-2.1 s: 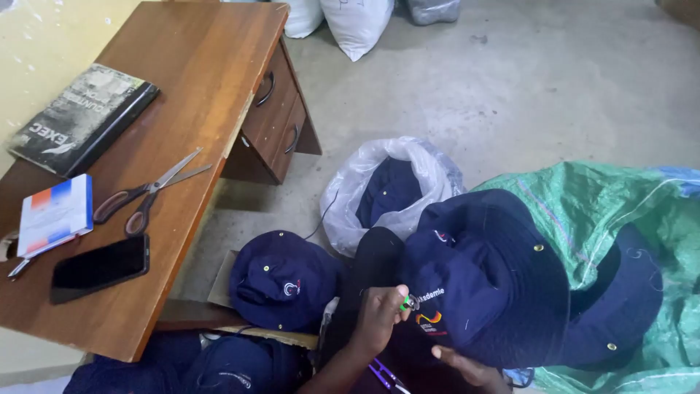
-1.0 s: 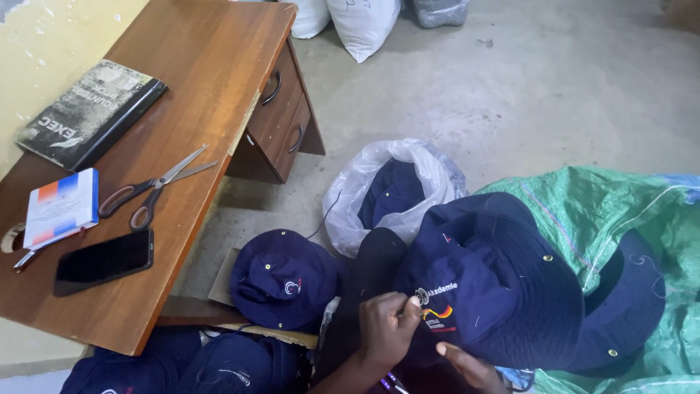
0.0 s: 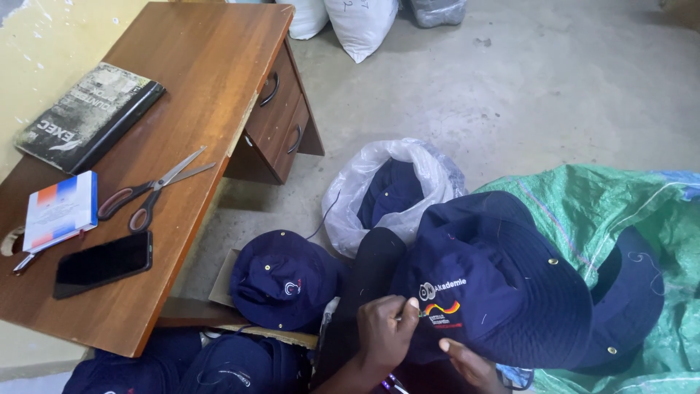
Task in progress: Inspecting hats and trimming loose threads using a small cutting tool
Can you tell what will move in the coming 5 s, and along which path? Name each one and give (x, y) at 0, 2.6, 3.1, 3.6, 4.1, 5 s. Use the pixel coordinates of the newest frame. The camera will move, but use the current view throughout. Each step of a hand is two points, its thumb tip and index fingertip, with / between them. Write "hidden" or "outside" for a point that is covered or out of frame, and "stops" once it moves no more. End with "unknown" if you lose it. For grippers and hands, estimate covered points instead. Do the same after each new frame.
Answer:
navy bucket hat with embroidered logos: (490, 282) (455, 259) (475, 290) (451, 296) (459, 289) (465, 264)
green lighter: hidden (356, 279) (420, 295) (402, 300) (385, 307) (421, 357)
left hand: (413, 302)/(398, 326) (385, 278)/(369, 283) (436, 298)/(429, 285) (423, 304)/(408, 295) (402, 314)/(400, 310) (385, 389)/(404, 372)

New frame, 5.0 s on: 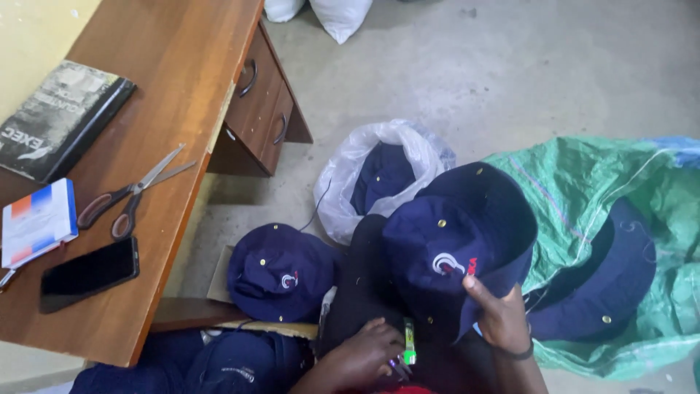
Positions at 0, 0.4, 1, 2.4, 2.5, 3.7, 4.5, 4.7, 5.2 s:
navy bucket hat with embroidered logos: (457, 246) (449, 256) (432, 257) (430, 260) (430, 261) (429, 261) (438, 259) stops
purple thread snips: (396, 366) (389, 352) (398, 296) (405, 310) (405, 310) (413, 308) (411, 292) stops
left hand: (386, 373)/(403, 355) (374, 354)/(380, 347) (407, 311)/(415, 282) (405, 315)/(414, 288) (404, 315)/(414, 288) (408, 310)/(418, 289) (416, 304)/(418, 272) (412, 303)/(418, 277) (412, 298)/(419, 280)
right hand: (469, 284)/(470, 258) (452, 293)/(452, 271) (445, 299)/(440, 284) (444, 301)/(436, 288) (443, 301)/(436, 289) (441, 303)/(438, 291) (476, 281)/(447, 278) stops

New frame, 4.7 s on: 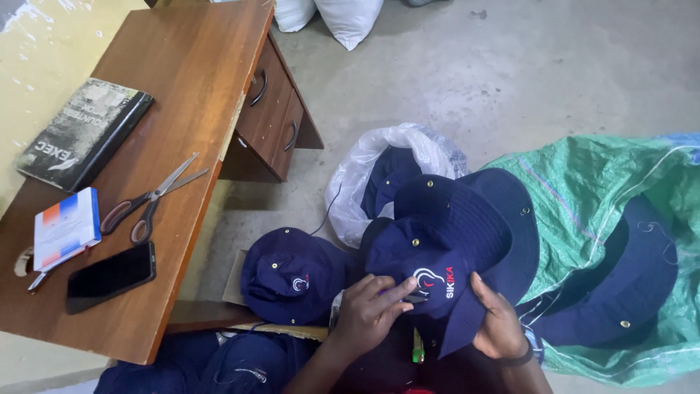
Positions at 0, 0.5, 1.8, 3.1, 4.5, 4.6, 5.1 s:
navy bucket hat with embroidered logos: (435, 260) (436, 261) (434, 264) (279, 265) (283, 275) stops
navy bucket hat with embroidered logos: (518, 224) (518, 224) (518, 224) (461, 239) (460, 270) (463, 265) (428, 267)
purple thread snips: (410, 298) (407, 294) hidden hidden hidden hidden (409, 268)
left hand: (410, 305)/(415, 279) (410, 300)/(416, 282) (398, 376)/(422, 380) (285, 265)/(288, 264) (448, 273)/(451, 267) (431, 253)/(431, 249) (407, 270)/(407, 264)
right hand: (478, 279)/(447, 279) (477, 280)/(445, 278) (450, 318)/(445, 281) (446, 319)/(453, 264) (493, 322)/(503, 334) (506, 315)/(505, 322) (455, 316)/(448, 285)

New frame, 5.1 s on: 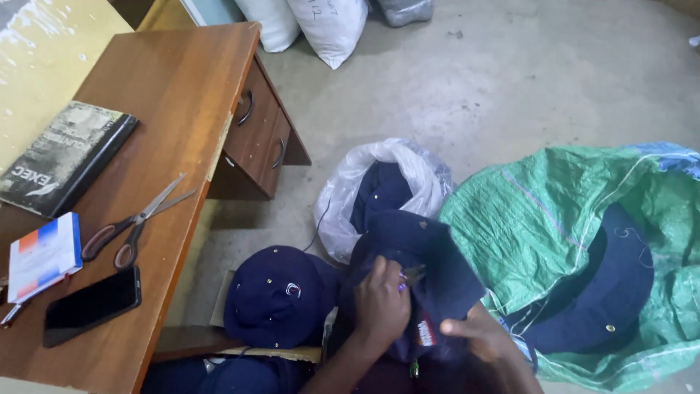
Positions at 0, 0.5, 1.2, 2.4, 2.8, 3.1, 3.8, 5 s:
navy bucket hat with embroidered logos: (420, 282) (422, 287) (433, 281) (429, 287) (427, 289) (426, 288) (424, 290) (433, 290)
purple thread snips: (401, 285) (390, 286) (416, 324) (396, 333) (399, 336) (395, 330) hidden (404, 337)
left hand: (399, 286)/(398, 280) (388, 290)/(388, 285) (425, 330)/(425, 295) (416, 344)/(420, 316) (415, 345)/(422, 316) (417, 345)/(423, 316) (414, 337)/(421, 318) (419, 339)/(419, 312)
right hand: (448, 330)/(439, 299) (468, 292)/(459, 292) (451, 299)/(442, 293) (455, 308)/(443, 297) (455, 321)/(443, 304) (453, 310)/(440, 298) (451, 312)/(438, 302) (457, 311)/(444, 291)

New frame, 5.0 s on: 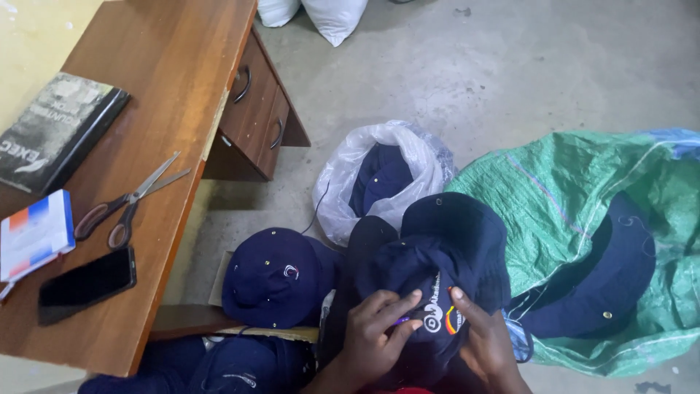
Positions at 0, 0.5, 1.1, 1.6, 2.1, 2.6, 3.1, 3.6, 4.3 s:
navy bucket hat with embroidered logos: (433, 274) (447, 267) (440, 270) (439, 270) (446, 267) (434, 279) stops
purple thread snips: (404, 321) (408, 330) (415, 326) stops
right hand: (457, 295)/(444, 275) (458, 313)/(453, 289) (454, 310)/(447, 290) (459, 302)/(442, 294) (456, 311)/(451, 291) (460, 294)/(442, 283) (460, 289)/(444, 298) (458, 289)/(444, 279) (454, 293)/(441, 284)

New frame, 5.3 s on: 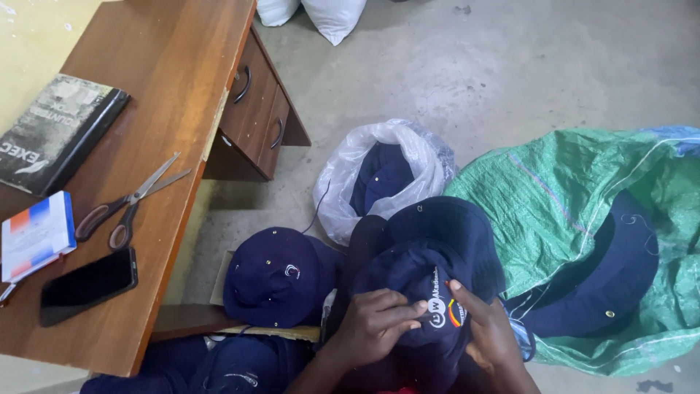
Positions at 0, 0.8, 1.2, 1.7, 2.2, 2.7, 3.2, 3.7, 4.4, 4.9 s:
purple thread snips: (419, 318) (419, 324) (419, 327) (422, 324) (425, 322) (423, 323) (408, 315) (405, 318) (399, 316) (408, 323)
left hand: (415, 324)/(423, 305) (409, 328)/(418, 311) (412, 332)/(420, 314) (418, 333)/(426, 317) (419, 329)/(427, 312) (417, 329)/(424, 312) (407, 324)/(410, 299) (406, 327)/(409, 302) (402, 323)/(404, 297) (403, 331)/(411, 309)
right hand: (460, 288)/(444, 286) (462, 283)/(434, 289) (464, 282)/(440, 290) (464, 282)/(441, 286) (460, 284)/(443, 279) (461, 284)/(442, 281) (446, 307)/(437, 285) (442, 321)/(441, 300) (433, 325)/(436, 291) (438, 317)/(437, 289)

